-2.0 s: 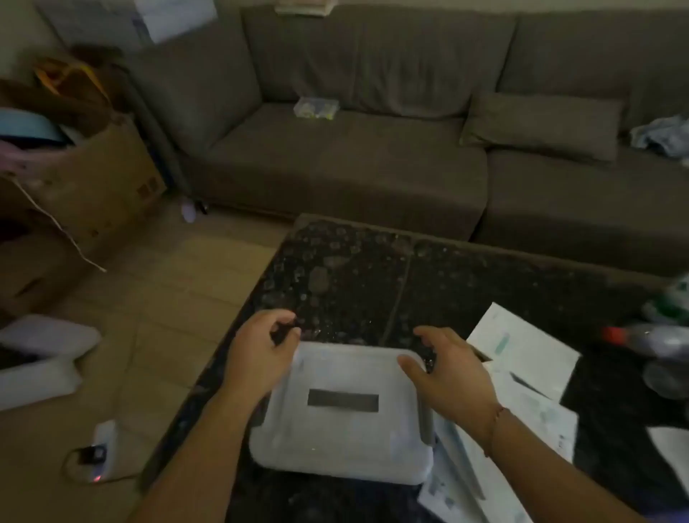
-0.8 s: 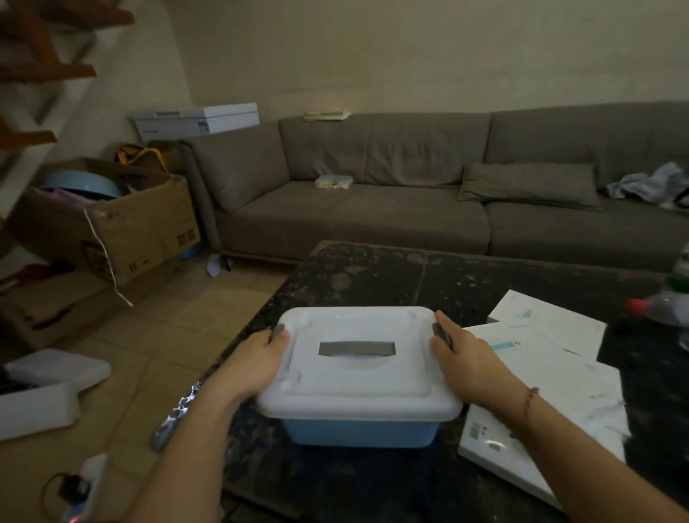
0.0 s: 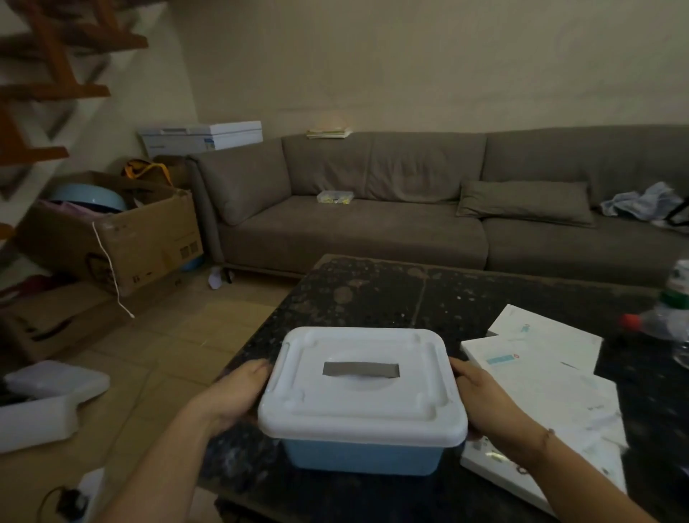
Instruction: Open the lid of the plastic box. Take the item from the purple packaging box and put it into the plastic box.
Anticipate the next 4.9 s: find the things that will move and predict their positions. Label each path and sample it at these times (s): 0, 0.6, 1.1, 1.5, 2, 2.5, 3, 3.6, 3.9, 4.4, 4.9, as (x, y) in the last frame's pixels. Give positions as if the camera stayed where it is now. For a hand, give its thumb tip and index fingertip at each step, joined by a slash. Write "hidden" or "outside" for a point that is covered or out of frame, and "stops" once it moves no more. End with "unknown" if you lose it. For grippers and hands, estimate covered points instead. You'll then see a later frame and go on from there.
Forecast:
white plastic lid with gray handle: (362, 381) (359, 380) (364, 375) (356, 268) (359, 328) (377, 321) stops
left hand: (278, 362)/(291, 385) (286, 357)/(273, 382) (283, 362)/(283, 349) (283, 257)/(292, 254) (307, 303)/(320, 322) (302, 255)/(306, 250) (629, 385)/(645, 381) outside outside (674, 464)/(647, 426) (643, 440)/(650, 435)
right hand: (434, 382)/(424, 375) (435, 364)/(443, 376) (441, 362)/(446, 373) (419, 263)/(420, 261) (408, 338)/(412, 348) (473, 312)/(464, 303) outside outside outside outside outside

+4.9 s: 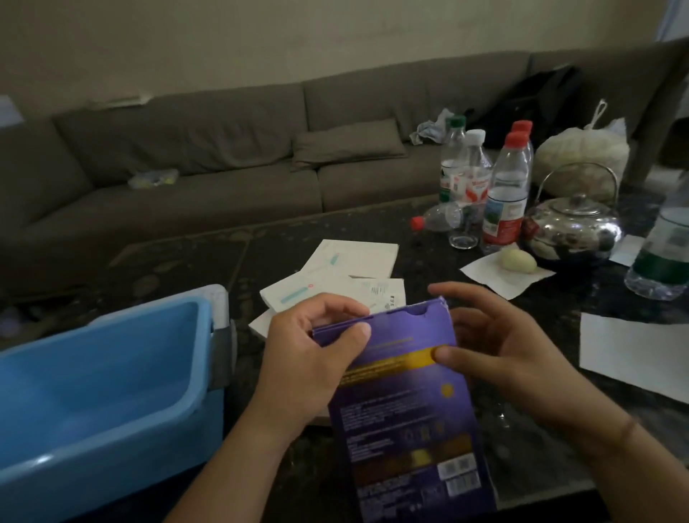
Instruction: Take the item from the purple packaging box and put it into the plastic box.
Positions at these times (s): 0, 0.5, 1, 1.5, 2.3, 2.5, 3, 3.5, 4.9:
purple packaging box: (407, 415) (395, 413) (394, 414) (396, 413) (408, 414) (401, 406) (405, 408) (402, 399) (333, 382)
left hand: (369, 322)/(369, 315) (354, 314)/(358, 310) (357, 315)/(363, 307) (365, 317)/(367, 304) (385, 333)/(400, 314) (381, 323)/(391, 306) (377, 332)/(355, 259) (351, 312)/(349, 328) (272, 290)/(256, 320)
right hand: (439, 358)/(428, 290) (368, 331)/(366, 310) (364, 310)/(365, 307) (370, 305)/(374, 309) (395, 291)/(389, 260) (416, 267)/(408, 284) (431, 274)/(409, 273) (449, 294)/(415, 287) (338, 352)/(335, 290)

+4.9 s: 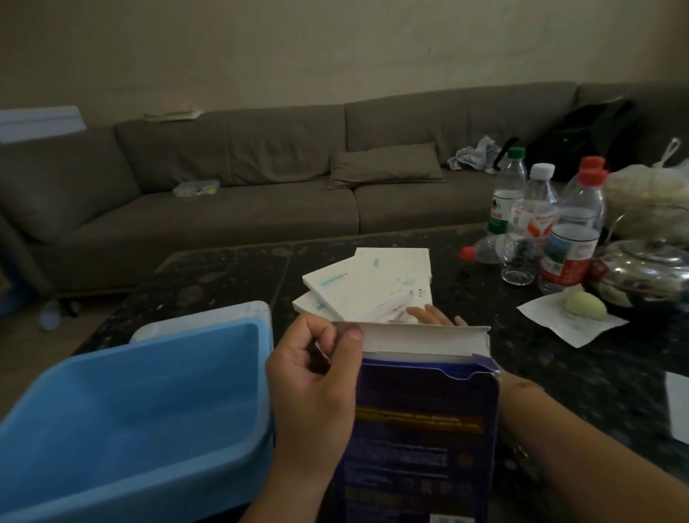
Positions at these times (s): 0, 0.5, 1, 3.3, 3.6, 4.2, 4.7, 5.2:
purple packaging box: (418, 437) (480, 375) (457, 425) (419, 452) stops
purple and silver sachet: hidden hidden hidden (123, 234) (111, 387) (152, 464) (123, 462) (177, 456)
left hand: (360, 329)/(341, 361) (420, 315)/(405, 339) (415, 397)/(429, 397) outside outside outside outside outside/(7, 342)
right hand: (401, 393)/(395, 323) (490, 425)/(515, 373) (439, 517)/(438, 461) (130, 229)/(95, 194) (87, 351)/(77, 346) (140, 446)/(114, 412) (172, 486)/(125, 476) (323, 408)/(299, 374)

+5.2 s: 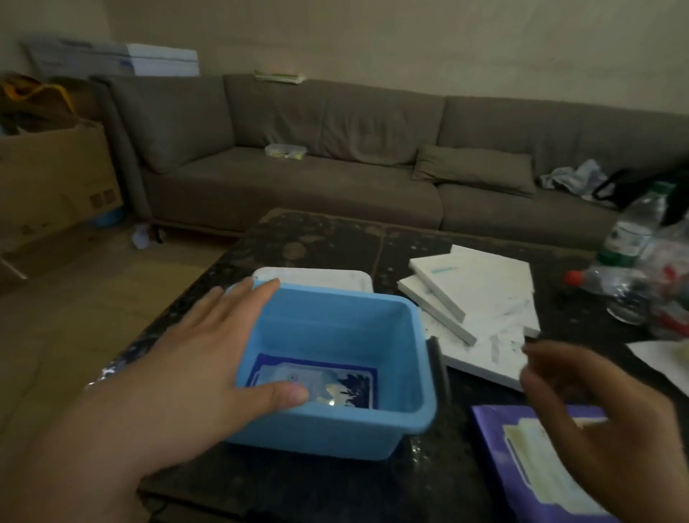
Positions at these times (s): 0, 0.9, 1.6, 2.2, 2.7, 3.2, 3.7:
purple packaging box: (549, 464) (629, 461) (642, 474) (660, 469) outside (550, 466) (550, 466)
purple and silver sachet: hidden hidden hidden (562, 495) (608, 501) (507, 385) (318, 291)
left hand: (318, 394)/(280, 258) (531, 459)/(547, 466) (563, 473)/(561, 501) outside/(567, 519) outside/(575, 495) (467, 355)/(483, 339) (287, 267)/(299, 254)
right hand: (508, 382)/(511, 348) (570, 472)/(561, 487) (589, 501)/(580, 518) outside outside/(606, 466) (474, 266)/(438, 257) (355, 257)/(337, 250)

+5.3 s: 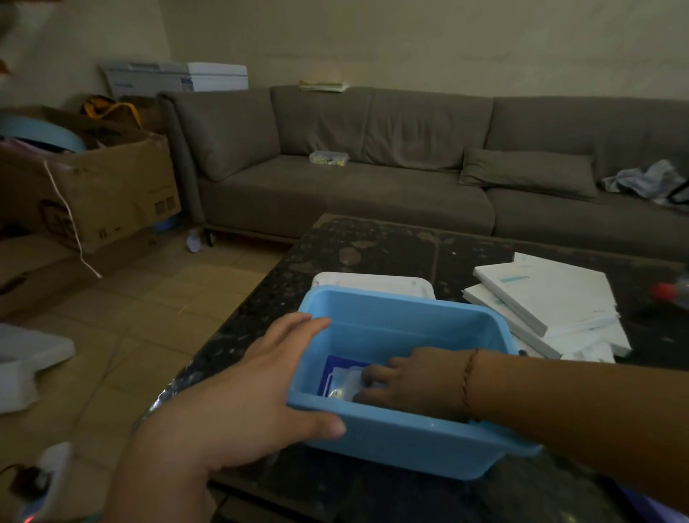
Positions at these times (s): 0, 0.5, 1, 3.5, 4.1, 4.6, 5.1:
purple packaging box: (651, 507) (651, 507) outside hidden hidden outside outside
purple and silver sachet: (347, 381) (402, 394) stops
purple and silver sachet: hidden hidden hidden hidden hidden (669, 397) (430, 246)
right hand: (392, 413)/(346, 393) (668, 455)/(658, 452) outside unknown

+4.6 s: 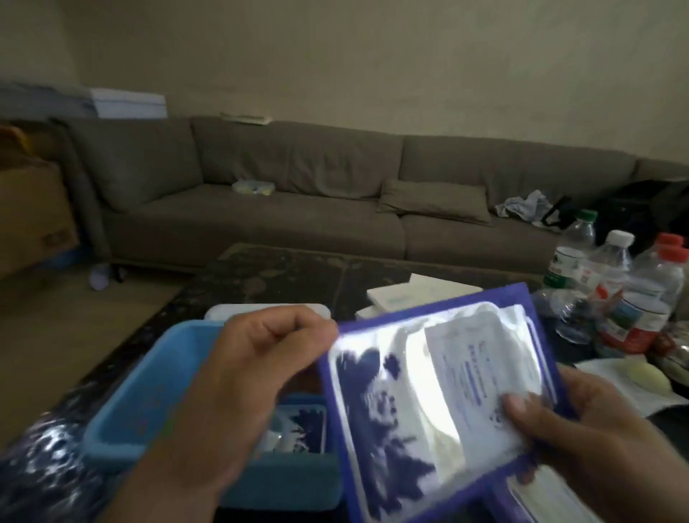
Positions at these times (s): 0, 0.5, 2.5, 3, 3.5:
purple and silver sachet: (441, 399) (234, 278) (254, 428) stops
left hand: (356, 339)/(359, 347) (181, 316)/(204, 297) (199, 294)/(211, 288) unknown
right hand: (528, 501)/(477, 408) (271, 284)/(250, 247) (271, 386)/(228, 352) unknown

